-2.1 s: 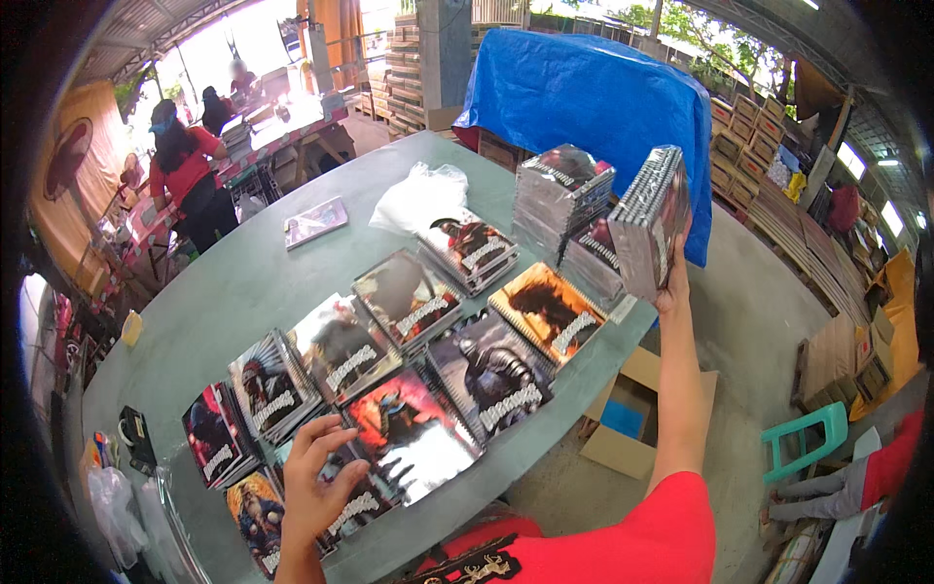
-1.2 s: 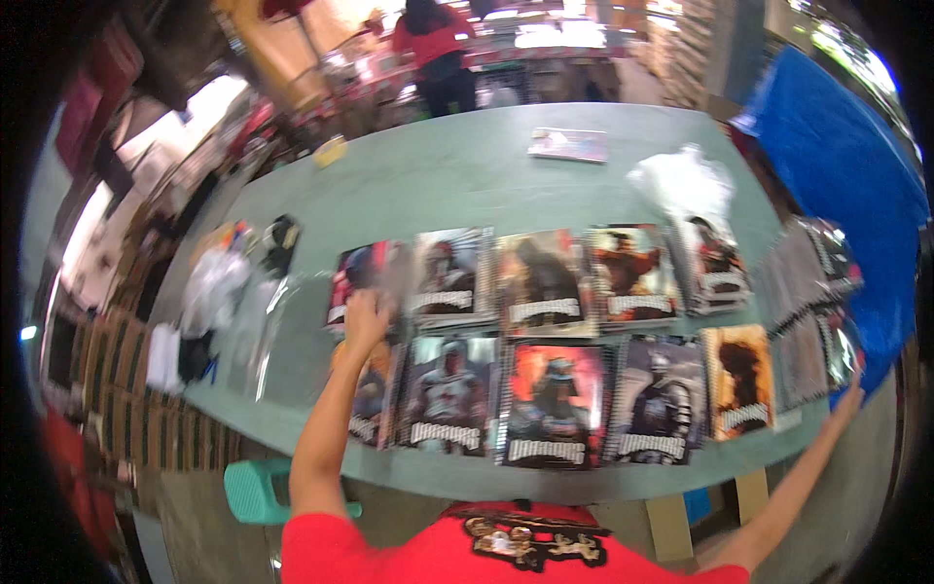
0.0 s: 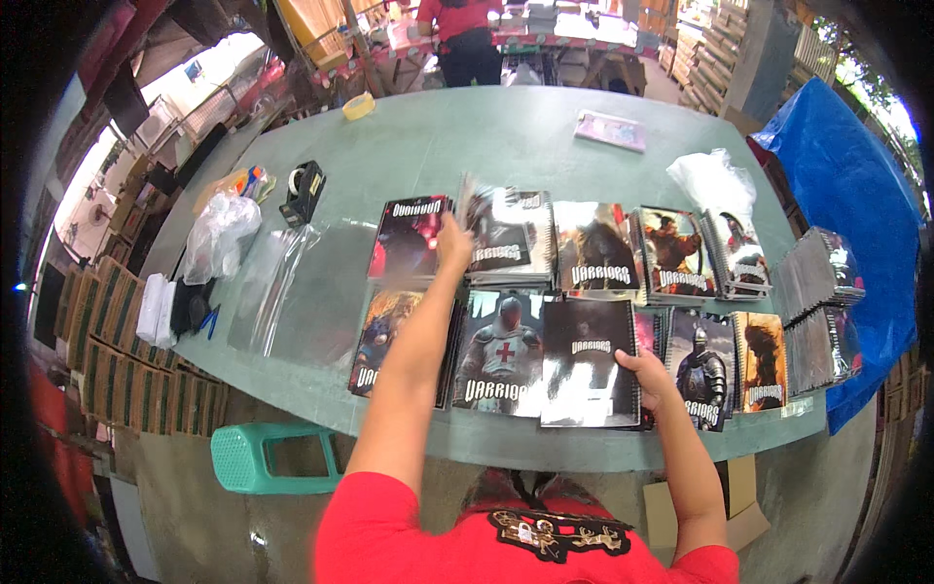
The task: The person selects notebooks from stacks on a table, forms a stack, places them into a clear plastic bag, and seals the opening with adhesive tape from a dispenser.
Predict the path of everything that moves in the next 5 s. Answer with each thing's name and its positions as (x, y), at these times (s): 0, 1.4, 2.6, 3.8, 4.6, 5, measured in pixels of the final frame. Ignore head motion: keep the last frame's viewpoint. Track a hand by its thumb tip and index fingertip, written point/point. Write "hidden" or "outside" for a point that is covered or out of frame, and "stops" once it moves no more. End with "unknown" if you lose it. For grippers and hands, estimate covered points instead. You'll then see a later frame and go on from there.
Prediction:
stack of Warriors spiral notebooks: (590, 362) (619, 369) (742, 367) (753, 374) (755, 407) (750, 429)
left hand: (464, 233)/(449, 220) (494, 324)/(500, 295) (544, 259)/(512, 243) (765, 310)/(752, 283) (714, 271)/(696, 262) (768, 381)/(781, 362)
right hand: (612, 357)/(606, 352) (655, 339)/(643, 342) (771, 359)/(754, 346) (787, 363)/(767, 346) (778, 411)/(770, 394) (776, 434)/(763, 420)

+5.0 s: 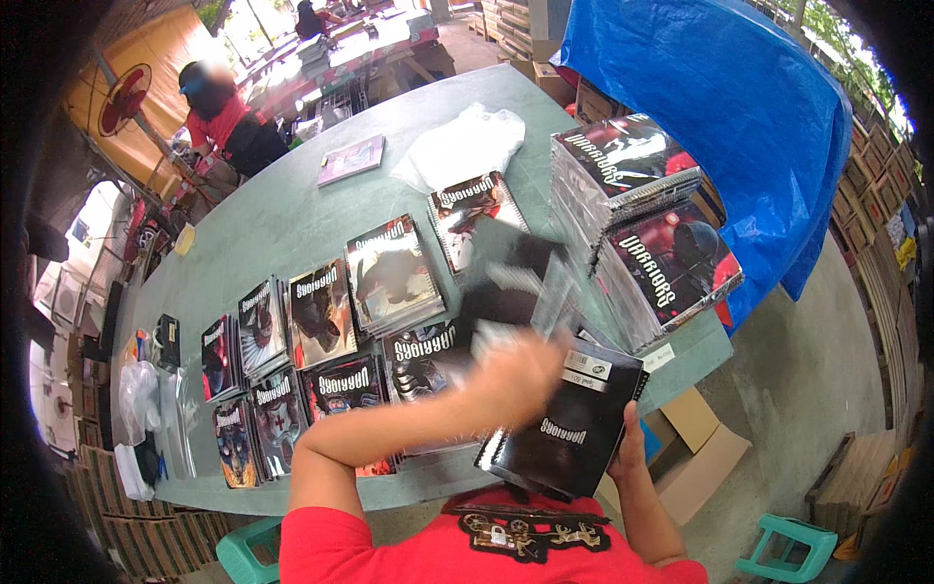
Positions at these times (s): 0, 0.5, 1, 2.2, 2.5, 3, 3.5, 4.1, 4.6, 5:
stack of Warriors spiral notebooks: (566, 416) (564, 403) (561, 416) (185, 464) (166, 452) (191, 437) (195, 440) (191, 434) (189, 435) (183, 437)
left hand: (530, 372)/(550, 338) (481, 314)/(462, 292) (485, 467)/(510, 450) (177, 479)/(170, 457) (164, 473)/(154, 443) (198, 458)/(191, 435) (193, 461)/(192, 436) (185, 469)/(200, 454) (179, 464)/(171, 447) (242, 487)/(237, 483)
right hand: (608, 413)/(594, 393) (603, 410)/(581, 400) (590, 419)/(590, 394) (188, 474)/(182, 435) (173, 466)/(169, 422) (192, 456)/(199, 429) (207, 458)/(209, 438) (204, 459)/(226, 455) (196, 455)/(221, 458) (193, 444)/(208, 452)

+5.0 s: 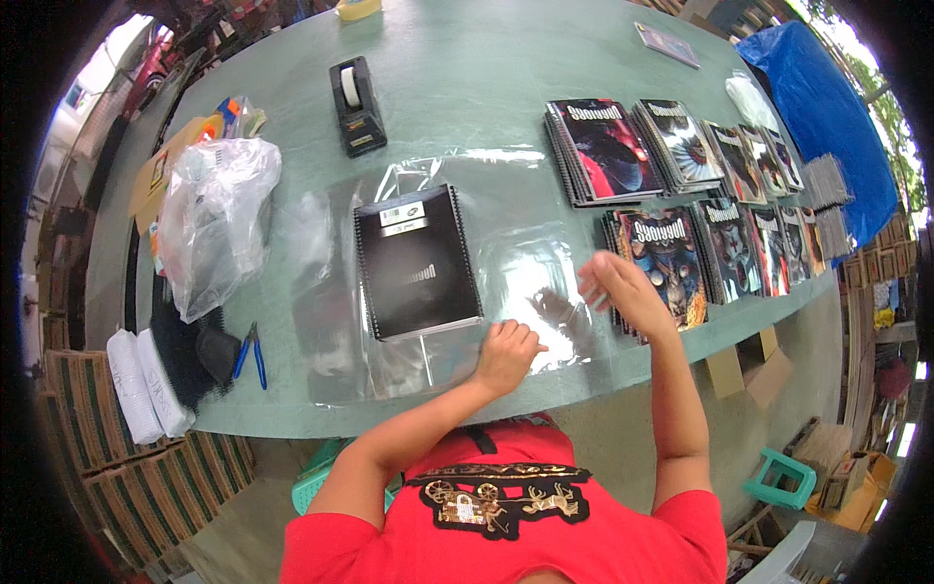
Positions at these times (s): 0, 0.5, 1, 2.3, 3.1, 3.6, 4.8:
clear plastic wrapping sheet: (467, 270) (468, 272) (448, 265) (427, 272) (403, 277) (415, 277) (425, 277)
left hand: (540, 351)/(527, 347) (532, 353)/(522, 349) (374, 231)/(339, 211) (417, 202)/(419, 190) (351, 289)/(347, 297) (437, 283)/(431, 279) (347, 103)/(345, 120)
right hand: (593, 259)/(580, 279) (557, 249)/(533, 271) (511, 247)/(530, 262) (431, 287)/(427, 268) (436, 295)/(413, 236) (439, 275)/(408, 223) (431, 280)/(428, 248)

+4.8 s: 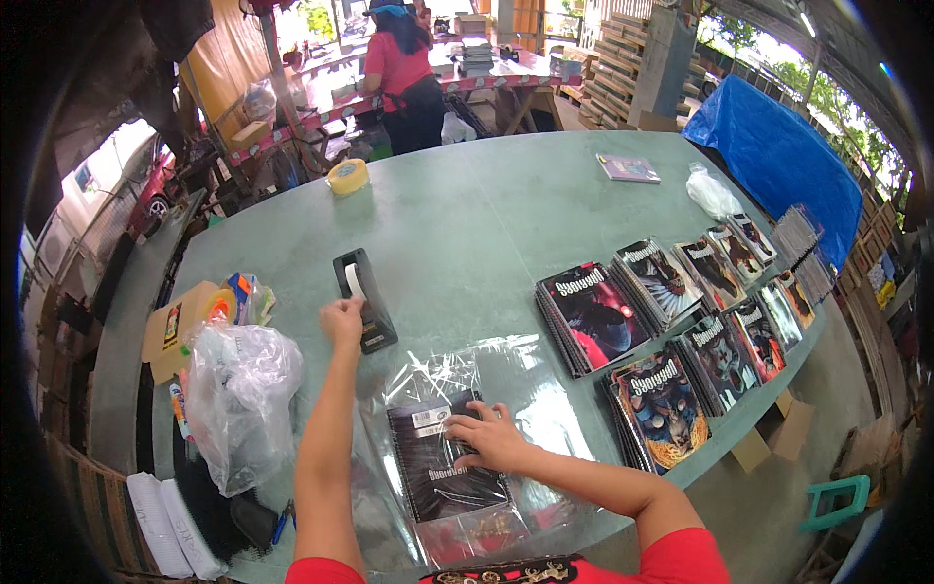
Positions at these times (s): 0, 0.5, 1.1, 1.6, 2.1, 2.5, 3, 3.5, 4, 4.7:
stack of Warriors spiral notebooks: (447, 456) (447, 456) (447, 452) (462, 501) (462, 501) (465, 490) (467, 490) (455, 490) (458, 485) (454, 478)
clear plastic wrapping sheet: (450, 458) (451, 454) (447, 451) (461, 496) (464, 499) (465, 481) (467, 472) (459, 481) (468, 462) (462, 476)
left hand: (355, 296)/(354, 312) (433, 414)/(425, 420) (425, 440)/(390, 436) (408, 541)/(387, 467) (453, 537)/(459, 521) (423, 560)/(448, 549) (444, 468)/(441, 462) (421, 505)/(424, 464) (452, 475)/(448, 433) (435, 476)/(442, 465)
right hand: (456, 463)/(450, 436) (461, 466)/(453, 400) (460, 447)/(489, 402) (583, 484)/(512, 414) (603, 442)/(616, 431) (498, 498)/(467, 478) (487, 503)/(470, 490) (485, 494)/(485, 482) (485, 475)/(479, 440) (501, 501)/(454, 479)

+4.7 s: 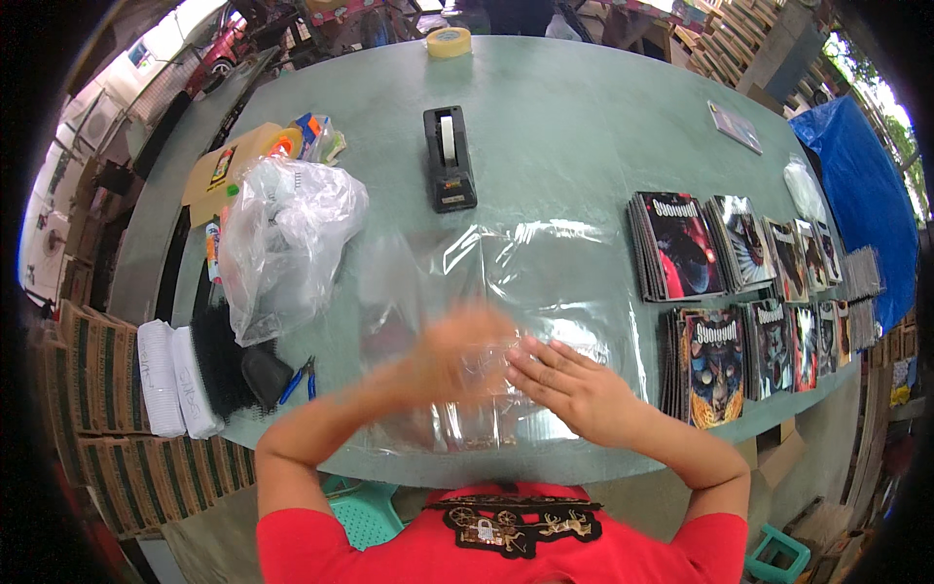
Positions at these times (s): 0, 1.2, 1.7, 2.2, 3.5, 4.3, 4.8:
stack of Warriors spiral notebooks: (518, 368) (510, 364) (507, 353) (545, 377) (561, 430) (553, 422) (567, 420)
clear plastic wrapping sheet: (518, 368) (512, 356) (508, 346) (544, 363) (561, 430) (553, 422) (567, 420)
left hand: (493, 361)/(505, 349) (519, 382)/(512, 394) (566, 407)/(563, 386) (510, 346)/(503, 336) (574, 358)/(572, 302) (491, 535)/(528, 530) (520, 374)/(569, 344)
right hand: (549, 408)/(511, 370) (550, 388)/(506, 362) (541, 385)/(532, 298) (585, 356)/(576, 347) (679, 469)/(691, 447) (586, 414)/(577, 388) (583, 423)/(583, 391)

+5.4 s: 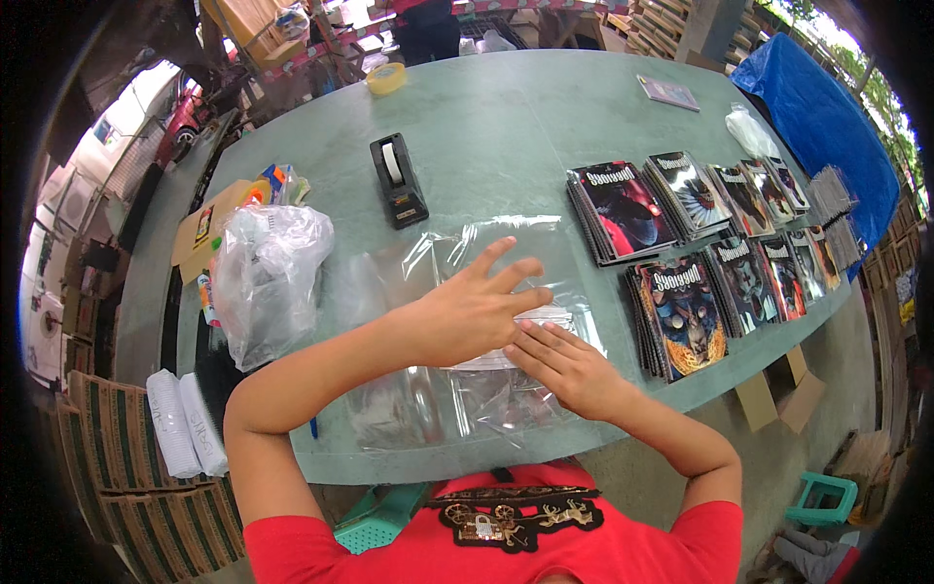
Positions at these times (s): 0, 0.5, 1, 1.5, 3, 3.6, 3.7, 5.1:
stack of Warriors spiral notebooks: (508, 343) (499, 343) (488, 346) (488, 329) (482, 299) (487, 334) (486, 336) (862, 234)
clear plastic wrapping sheet: (508, 343) (499, 343) (488, 346) (488, 324) (482, 299) (487, 334) (486, 336) (862, 234)
left hand: (496, 341)/(490, 335) (474, 406)/(508, 389) (474, 371)/(476, 351) (488, 337)/(466, 268) (412, 207)/(415, 216) (496, 352)/(493, 368) (495, 353)/(491, 369) (811, 277)/(815, 251)
right hand: (542, 380)/(512, 346) (547, 384)/(507, 354) (536, 374)/(501, 349) (508, 352)/(508, 325) (534, 374)/(492, 339) (520, 357)/(482, 326) (518, 358)/(482, 327) (862, 243)/(858, 244)

